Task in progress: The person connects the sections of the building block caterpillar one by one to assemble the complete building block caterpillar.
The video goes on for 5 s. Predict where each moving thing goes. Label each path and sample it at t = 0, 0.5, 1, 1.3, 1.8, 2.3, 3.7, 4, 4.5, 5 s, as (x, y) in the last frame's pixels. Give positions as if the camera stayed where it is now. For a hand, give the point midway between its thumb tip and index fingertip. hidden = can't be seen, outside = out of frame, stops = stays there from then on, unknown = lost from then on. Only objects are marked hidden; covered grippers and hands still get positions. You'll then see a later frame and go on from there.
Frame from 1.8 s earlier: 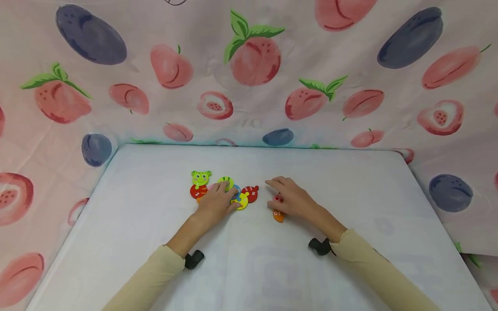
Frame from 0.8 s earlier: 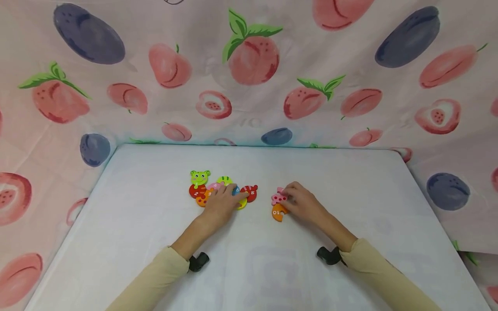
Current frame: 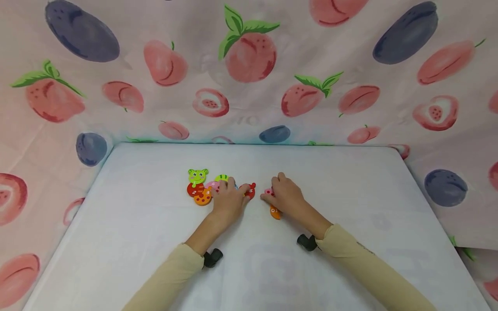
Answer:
pink dotted caterpillar block: (272, 194) (272, 191) (273, 188) (273, 187) (259, 185) stops
right hand: (269, 195) (268, 190) (269, 189) (268, 188) (255, 186) (253, 186) (260, 189) (269, 199) (276, 216) (278, 215)

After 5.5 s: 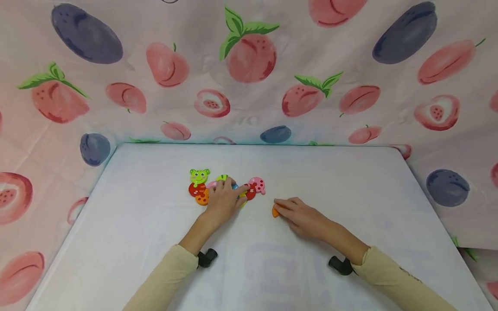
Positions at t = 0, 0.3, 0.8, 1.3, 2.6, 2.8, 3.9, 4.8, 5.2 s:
multicolored block caterpillar with green head: (222, 187) (222, 187) (222, 187) (222, 187) (222, 187) (222, 187) (230, 188) (245, 195) (245, 195)
pink dotted caterpillar block: (257, 185) (257, 185) (257, 185) (257, 185) (257, 185) (257, 185) (265, 182) (280, 190) (280, 191)
orange caterpillar tail block: (278, 210) (279, 211) (279, 212) (280, 212) (265, 191) (266, 191) (274, 190) (289, 200) (289, 200)
left hand: (249, 194) (249, 194) (249, 194) (250, 193) (250, 193) (250, 193) (215, 186) (226, 193) (226, 193)
right hand: (281, 213) (282, 213) (279, 212) (278, 213) (264, 193) (265, 193) (273, 193) (289, 204) (287, 205)

